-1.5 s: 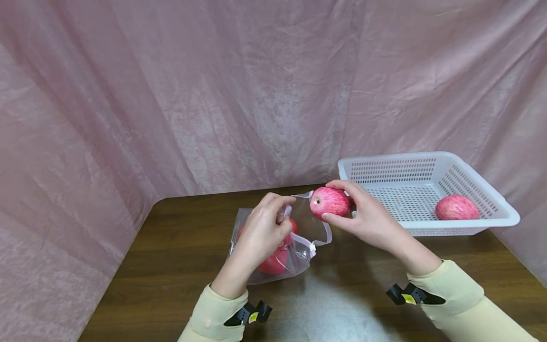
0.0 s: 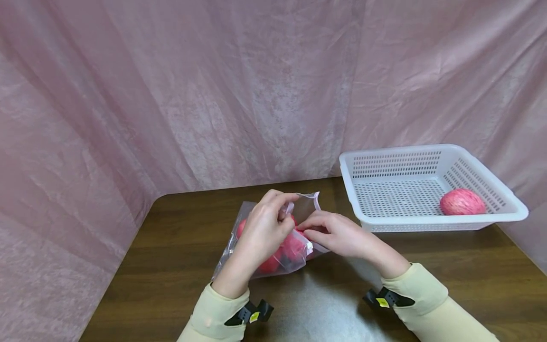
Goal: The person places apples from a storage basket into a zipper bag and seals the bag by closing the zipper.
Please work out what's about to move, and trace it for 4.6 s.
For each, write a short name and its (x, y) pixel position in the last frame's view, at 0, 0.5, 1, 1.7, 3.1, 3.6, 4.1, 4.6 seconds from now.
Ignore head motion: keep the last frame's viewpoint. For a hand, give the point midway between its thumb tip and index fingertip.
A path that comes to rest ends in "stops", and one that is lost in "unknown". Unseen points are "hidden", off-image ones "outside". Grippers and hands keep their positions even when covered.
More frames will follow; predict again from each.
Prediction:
pink-red apple: (296, 244) (290, 252) (284, 254) stops
right hand: (299, 232) (302, 241) (302, 246) (304, 246) (318, 233) (328, 229) (337, 224) (357, 215)

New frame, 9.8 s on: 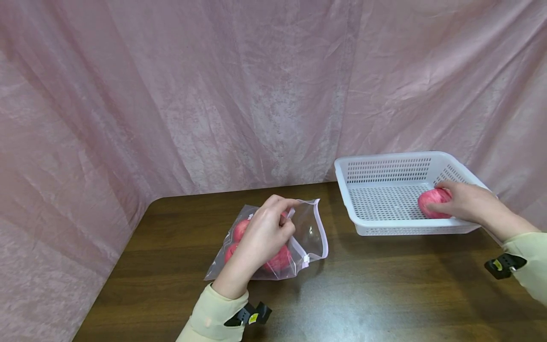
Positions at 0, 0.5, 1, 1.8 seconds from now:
pink-red apple: (437, 203) (429, 195) (419, 190) (396, 188)
right hand: (430, 197) (420, 191) (410, 185) (387, 186)

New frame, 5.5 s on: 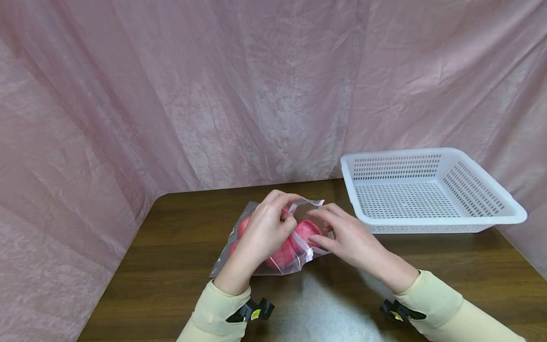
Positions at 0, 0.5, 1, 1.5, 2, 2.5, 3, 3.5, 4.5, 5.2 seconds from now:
clear zipper bag with apples: (276, 239) (277, 239) (278, 239) (281, 237) (280, 238) (282, 232) (283, 229) (285, 223) (283, 204) (294, 203)
pink-red apple: (307, 236) (307, 234) (307, 234) (307, 234) (307, 235) (312, 241) (312, 237) (309, 229) (284, 195) (294, 194)
left hand: (294, 208) (291, 207) (289, 207) (286, 205) (290, 209) (316, 247) (312, 268) (301, 250) (237, 199) (245, 190)
right hand: (306, 226) (313, 209) (309, 202) (309, 201) (313, 194) (315, 189) (316, 185) (320, 182) (325, 175) (342, 171)

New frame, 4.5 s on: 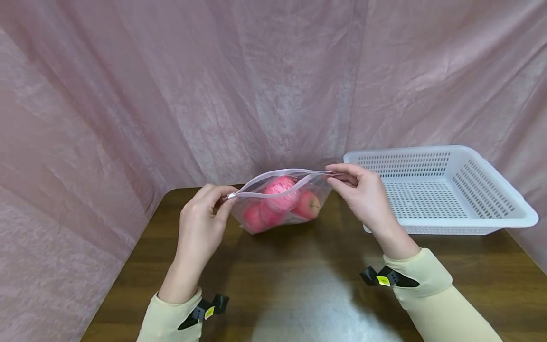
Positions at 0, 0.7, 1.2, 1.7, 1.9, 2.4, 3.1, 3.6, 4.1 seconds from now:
clear zipper bag with apples: (280, 202) (291, 202) (294, 203) (293, 209) stops
pink-red apple: (281, 194) (291, 193) (297, 194) (303, 208) (305, 209) hidden hidden hidden hidden
left hand: (235, 197) (243, 188) (248, 188) (254, 189) (257, 191) (263, 195) stops
right hand: (324, 174) (341, 170) (346, 172) (329, 177) (301, 185) (274, 193) (271, 194) (269, 197) unknown

